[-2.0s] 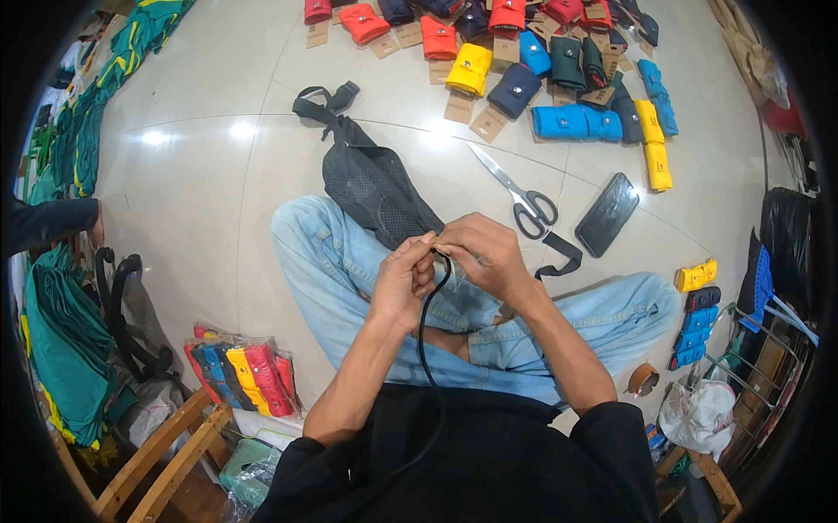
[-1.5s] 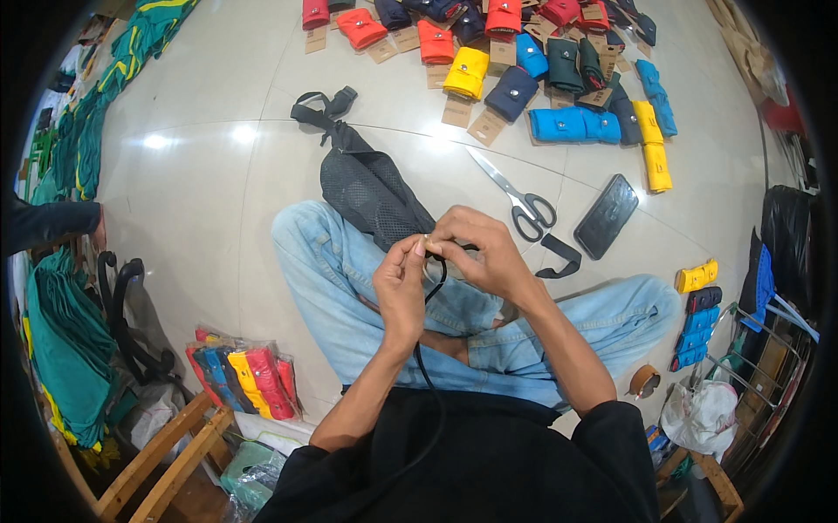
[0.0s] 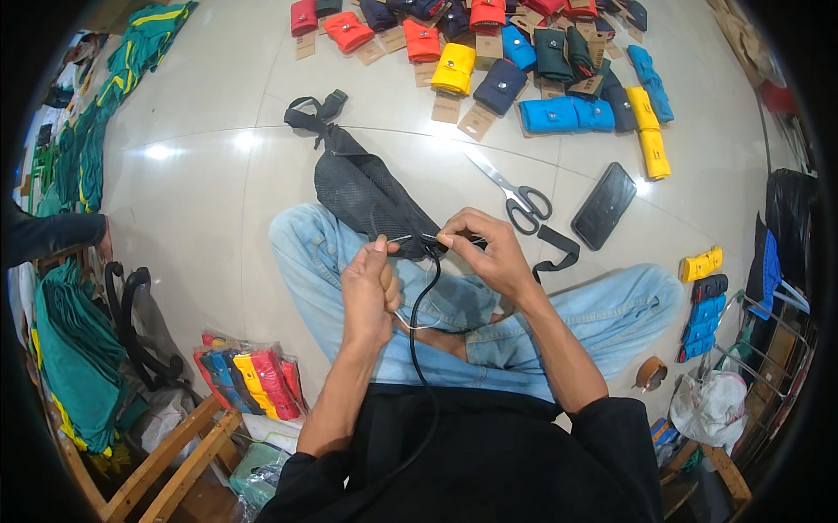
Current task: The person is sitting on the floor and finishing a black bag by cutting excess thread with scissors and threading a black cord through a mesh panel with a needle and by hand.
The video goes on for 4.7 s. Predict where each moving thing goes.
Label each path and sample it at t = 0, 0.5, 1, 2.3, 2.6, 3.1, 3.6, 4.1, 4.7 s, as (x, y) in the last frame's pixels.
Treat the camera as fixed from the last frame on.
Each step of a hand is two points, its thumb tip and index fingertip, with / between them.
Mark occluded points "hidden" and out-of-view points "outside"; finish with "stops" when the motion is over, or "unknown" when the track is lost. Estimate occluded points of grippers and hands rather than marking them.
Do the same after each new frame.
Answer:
thin white string: (411, 237) (421, 240) (407, 240) (432, 242) (436, 233) (436, 244) (433, 242) stops
left hand: (382, 242)/(397, 249) (419, 244)/(424, 239) (408, 239)/(413, 249) (425, 244)/(431, 238) (428, 255)/(430, 248) (426, 261)/(429, 257) (425, 239)/(437, 240) (427, 236)/(434, 240) (422, 236)/(425, 235)
right hand: (446, 242)/(446, 242) (425, 234)/(419, 228) (428, 245)/(416, 237) (443, 246)/(434, 227) (448, 216)/(452, 215) (441, 200)/(437, 213) (438, 238)/(435, 242) (447, 241)/(444, 226) (440, 250)/(440, 243)

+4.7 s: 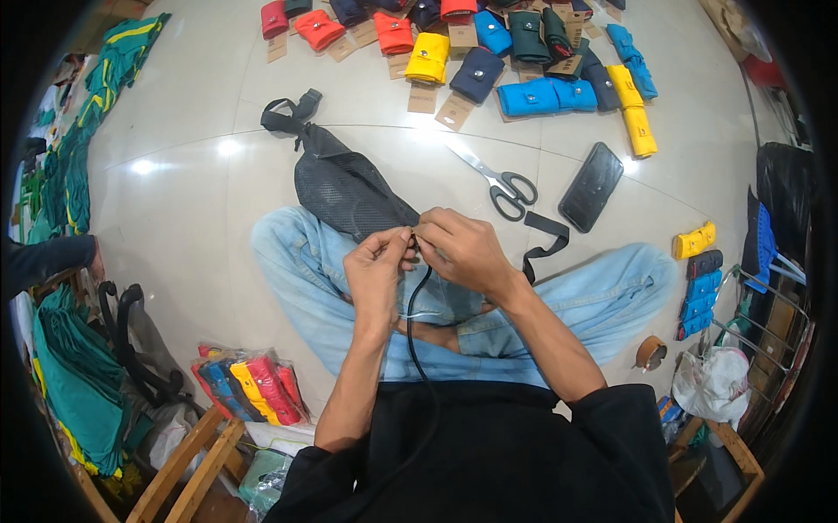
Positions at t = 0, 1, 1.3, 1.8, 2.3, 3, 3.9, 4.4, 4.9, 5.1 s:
black-handled scissors: (494, 179) (494, 179) (494, 179) (494, 179) (493, 177) (533, 194) (430, 299) (499, 188) (492, 182) (480, 166)
thin white string: (412, 235) (412, 235) (412, 233) (415, 228) (436, 238) (440, 243) (443, 241) hidden hidden hidden
left hand: (405, 230)/(409, 229) (405, 236)/(395, 231) (396, 254)/(399, 241) (404, 247)/(401, 248) (420, 240)/(411, 211) (390, 230)/(376, 228) (385, 222)/(369, 228) (193, 323)/(182, 331) (256, 234)/(267, 202) (322, 164)/(340, 125)
right hand: (424, 243)/(424, 236) (421, 229)/(424, 222) (427, 196)/(423, 209) (434, 192)/(427, 200) (515, 202)/(515, 180) (540, 229)/(538, 186) (454, 311)/(417, 317) (515, 219)/(523, 195) (472, 225)/(474, 192) (408, 229)/(385, 193)

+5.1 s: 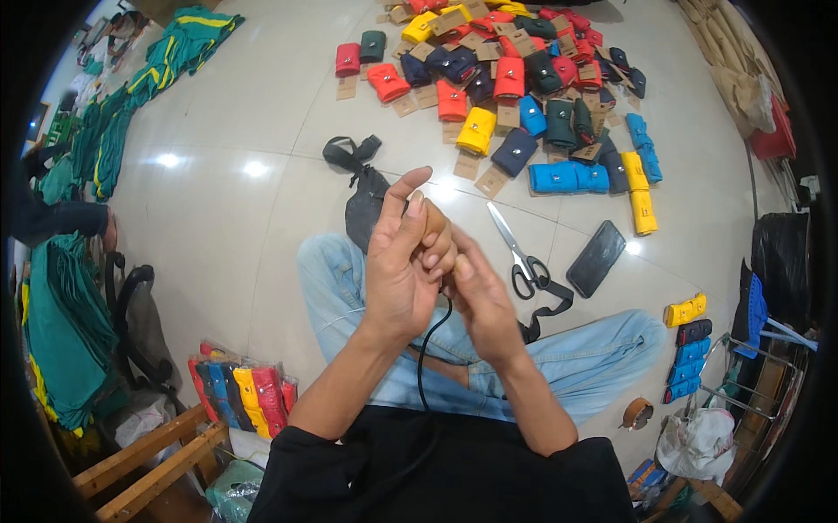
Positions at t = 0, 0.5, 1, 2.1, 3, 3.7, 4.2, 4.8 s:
black mesh waist bag: (367, 213) (367, 213) (408, 246) (427, 239) (418, 235) (421, 244) (417, 241) (413, 238)
thin white string: hidden (452, 235) (477, 308) (476, 241) (417, 262) (448, 250) (437, 228) (441, 239)
left hand: (415, 200)/(426, 174) (464, 233)/(441, 194) (399, 228)/(416, 191) (411, 237)/(416, 217) (419, 249)/(419, 259) (414, 241)/(412, 228) (415, 230)/(412, 222) (419, 214)/(412, 221)
right hand: (461, 264)/(441, 236) (492, 249)/(497, 228) (505, 251)/(495, 255) (459, 230)/(453, 263) (420, 269)/(418, 277) (436, 240)/(437, 247) (442, 223)/(440, 233) (431, 232)/(433, 237)

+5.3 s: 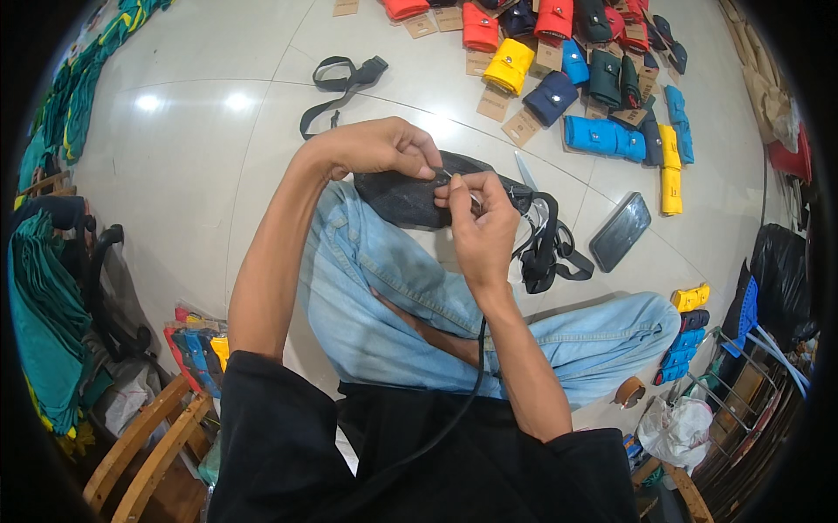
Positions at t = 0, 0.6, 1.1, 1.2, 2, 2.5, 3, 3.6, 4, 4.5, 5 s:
thin white string: (461, 190) (464, 188) (459, 186) (460, 187) (456, 187) (452, 189) (444, 191) (437, 176) (439, 194) stops
left hand: (436, 175)/(428, 173) (435, 158)/(430, 159) (430, 157)/(427, 155) (429, 157)/(427, 154) (428, 159)/(427, 158) (413, 164)/(433, 157) (415, 174)/(424, 170) (417, 163)/(421, 161) (435, 146)/(434, 132) (440, 144)/(426, 152) (441, 141)/(429, 150)
right hand: (456, 179)/(453, 187) (451, 177)/(454, 185) (448, 176)/(451, 182) (447, 175)/(452, 182) (441, 176)/(447, 182) (438, 180)/(440, 182) (435, 186)/(437, 186) (439, 176)/(443, 174) (444, 171)/(439, 183) (446, 166)/(442, 181) (442, 163)/(439, 175)

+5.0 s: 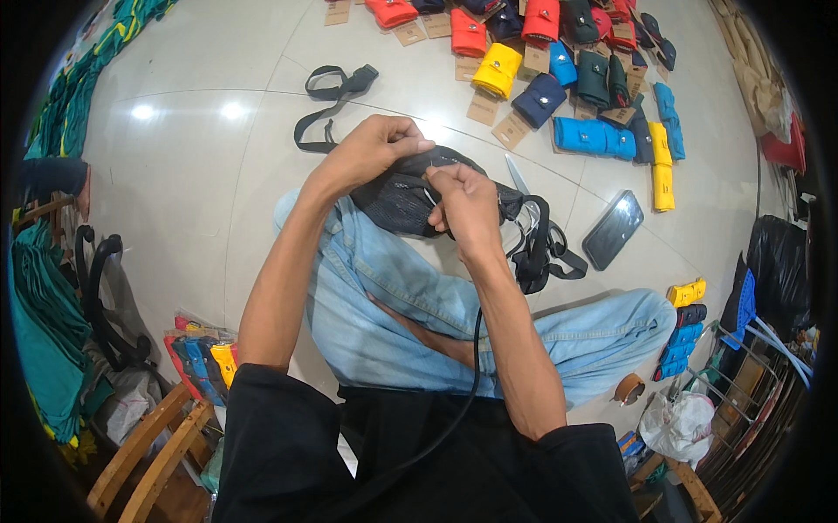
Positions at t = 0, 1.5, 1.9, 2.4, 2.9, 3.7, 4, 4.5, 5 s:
thin white string: (428, 194) (431, 171) (431, 166) stops

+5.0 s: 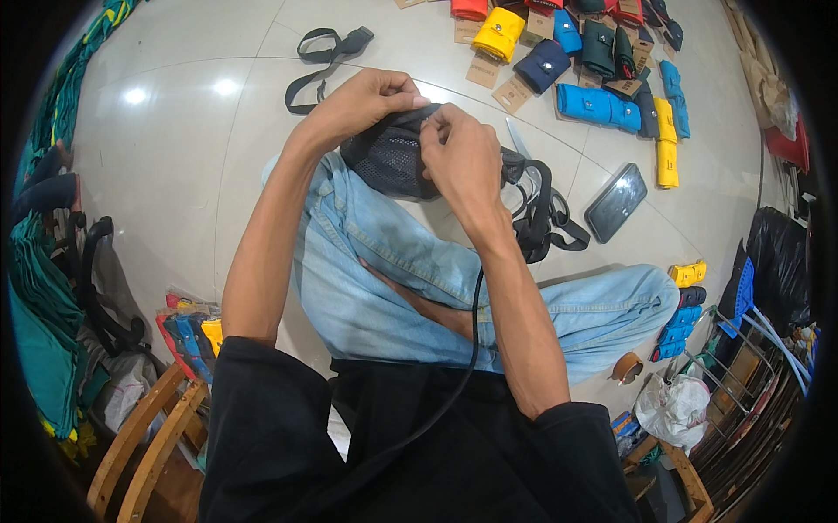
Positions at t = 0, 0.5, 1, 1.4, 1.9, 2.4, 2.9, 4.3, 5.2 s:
thin white string: (426, 124) (429, 122) (428, 144) (427, 126) (414, 142) (414, 142) (417, 143) (425, 127) (434, 140)
left hand: (427, 106)/(419, 113) (425, 113)/(422, 117) (425, 111)/(418, 118) (423, 108)/(416, 123) (425, 105)/(421, 122) (425, 105)/(416, 121) (425, 106)/(418, 121) (415, 118)/(419, 121) (408, 99)/(409, 101)
right hand: (430, 127)/(432, 134) (433, 125)/(440, 130) (431, 129)/(434, 126) (424, 131)/(433, 133) (435, 126)/(430, 133) (440, 123)/(430, 137) (439, 122)/(429, 137) (437, 122)/(422, 132) (457, 142)/(463, 146)

